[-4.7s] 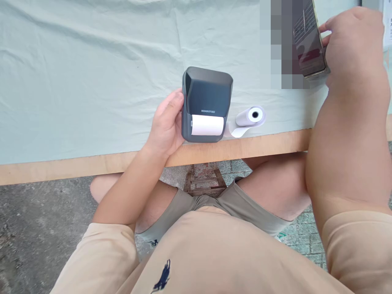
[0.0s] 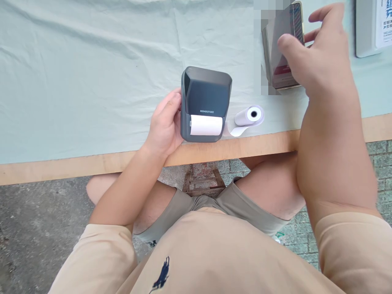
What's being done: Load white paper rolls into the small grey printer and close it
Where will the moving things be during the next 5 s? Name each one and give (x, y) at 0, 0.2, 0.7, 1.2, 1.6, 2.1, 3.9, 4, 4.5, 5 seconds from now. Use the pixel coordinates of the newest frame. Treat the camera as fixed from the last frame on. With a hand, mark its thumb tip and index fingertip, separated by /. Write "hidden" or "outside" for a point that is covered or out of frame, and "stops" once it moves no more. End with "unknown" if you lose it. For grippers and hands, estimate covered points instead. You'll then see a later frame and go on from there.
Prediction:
black smartphone: (284, 47) (283, 45) (280, 46) (303, 39) (306, 42) stops
white paper roll with wide black core: (206, 125) (206, 125) (206, 126) (207, 125) (206, 126) (206, 101) (266, 62) stops
white paper roll with narrow core: (249, 116) (249, 116) (249, 116) (249, 116) (249, 116) (249, 116) (249, 116) (249, 116) (253, 115) (212, 91)
left hand: (179, 92)/(189, 97) (179, 92)/(189, 98) (177, 93)/(190, 99) (179, 92)/(190, 98) (180, 88)/(189, 95) (179, 91)/(187, 93) (189, 86)/(197, 93) (189, 86)/(197, 92) (189, 87)/(197, 92) (189, 88)/(194, 91)
right hand: (283, 46)/(304, 25) (263, 75)/(297, 24) (267, 83)/(295, 26) (279, 74)/(322, 22) (217, 113)/(204, 76) (231, 51)/(225, 45) (265, 134)/(266, 99) (257, 133)/(254, 105) (252, 121)/(247, 109) (212, 97)/(206, 82)

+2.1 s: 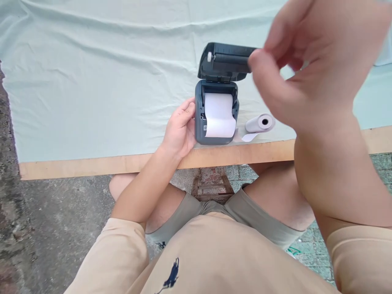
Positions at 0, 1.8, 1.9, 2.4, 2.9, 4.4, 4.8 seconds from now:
small grey printer: (217, 108) (219, 110) (219, 110) (219, 110) (216, 110) (220, 115) (218, 114)
white paper roll with wide black core: (219, 109) (276, 76) stops
white paper roll with narrow core: (259, 124) (259, 124) (259, 124) (265, 122) (225, 100) (220, 134) (221, 133)
left hand: (195, 100)/(203, 103) (207, 97)/(212, 103) (206, 98)/(212, 102) (206, 98)/(212, 102) (206, 99)/(209, 100) (215, 113)/(210, 99) (198, 95)/(206, 102)
right hand: (244, 68)/(239, 62) (276, 140)/(277, 107) (268, 139)/(265, 113) (264, 127)/(258, 117) (225, 105)/(220, 93) (220, 110)/(218, 95) (219, 114)/(220, 95)

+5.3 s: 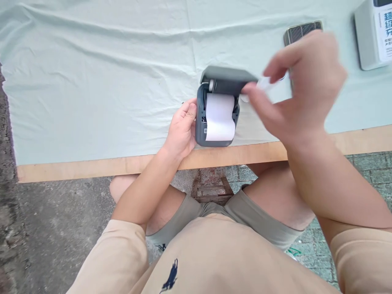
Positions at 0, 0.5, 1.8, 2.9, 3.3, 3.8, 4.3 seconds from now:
white paper roll with wide black core: (266, 82) (266, 82) (266, 82) (234, 97) (225, 100) (217, 109) (221, 131)
white paper roll with narrow core: (220, 111) (222, 114) hidden (257, 127) stops
left hand: (197, 98)/(205, 103) (205, 105)/(209, 101) (208, 105)/(205, 101) (208, 106)/(206, 101) (208, 106)/(205, 100) (212, 119)/(206, 101) (217, 129)/(206, 103)
right hand: (246, 89)/(257, 84) (227, 115)/(223, 109) unknown

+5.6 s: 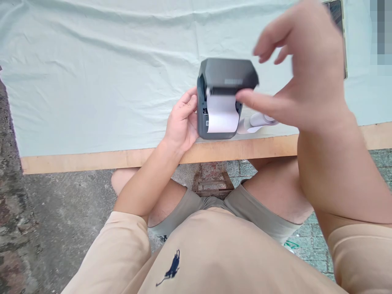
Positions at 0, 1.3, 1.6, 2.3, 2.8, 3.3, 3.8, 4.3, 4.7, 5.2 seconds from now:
white paper roll with wide black core: (222, 110) (274, 81) (279, 77) stops
white paper roll with narrow core: (262, 120) (262, 120) (264, 117) (228, 100) (227, 89) (224, 90) (222, 99) (225, 101) (223, 126) (222, 130)
left hand: (199, 87)/(204, 92) (213, 96)/(210, 90) (211, 95)/(210, 90) (209, 95)/(207, 91) (208, 96)/(206, 90) (208, 96)/(205, 90) (220, 118)/(208, 90) (221, 118)/(210, 91) (221, 119)/(210, 92) (215, 99)/(211, 92)
right hand: (235, 93)/(254, 71) (268, 101)/(282, 75) (266, 135)/(262, 119) (223, 112)/(223, 91) (228, 96)/(216, 80) (225, 98)/(215, 83) (221, 122)/(224, 115) (259, 69)/(264, 18) (240, 87)/(238, 74) (221, 119)/(223, 79)

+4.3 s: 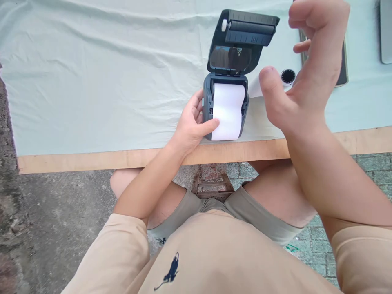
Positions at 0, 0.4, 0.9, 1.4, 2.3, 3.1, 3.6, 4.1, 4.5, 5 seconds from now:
white paper roll with wide black core: (282, 81) (282, 81) (282, 81) (282, 81) (282, 81) (282, 81) (282, 81) (280, 84) hidden (235, 95)
white paper roll with narrow core: (228, 102) (226, 128) (225, 131) (226, 130) (226, 104) (234, 111) (283, 107) (258, 127) stops
left hand: (225, 119)/(213, 92) (224, 121)/(213, 93) (219, 101)/(214, 93) (207, 89)/(215, 94) (201, 86)/(211, 92) (221, 102)/(220, 96) (219, 97)/(216, 96) (217, 94)/(219, 97) (218, 98)/(217, 96) (215, 96)/(216, 98)
right hand: (265, 70)/(271, 21) (244, 89)/(241, 76) (224, 120)/(226, 81) (227, 115)/(229, 85) (240, 90)/(248, 91) (239, 111)/(231, 103) (272, 124)/(271, 110) (276, 98)/(281, 77) (261, 139)/(261, 124) (233, 99)/(225, 86)

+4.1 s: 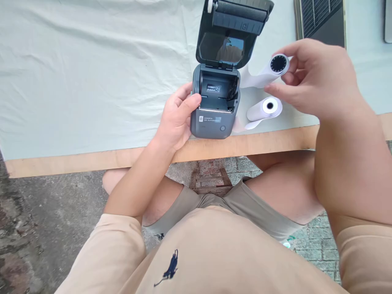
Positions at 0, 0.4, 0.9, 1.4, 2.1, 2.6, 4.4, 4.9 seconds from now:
white paper roll with wide black core: (269, 71) (247, 133) (222, 85) (212, 99) (218, 126) (213, 125) (219, 100) (246, 87)
left hand: (202, 86)/(205, 89) (202, 90)/(204, 88) (200, 88)/(203, 90) (210, 104)/(206, 83) (205, 128)/(204, 80) (205, 100)/(208, 84) (204, 97)/(204, 81) (201, 94)/(201, 82)
right hand: (268, 88)/(273, 64) (244, 133)/(247, 117) (220, 90)/(213, 77) (211, 111)/(225, 112) (218, 97)/(218, 67) (213, 103)/(219, 71) (226, 100)/(220, 88) unknown

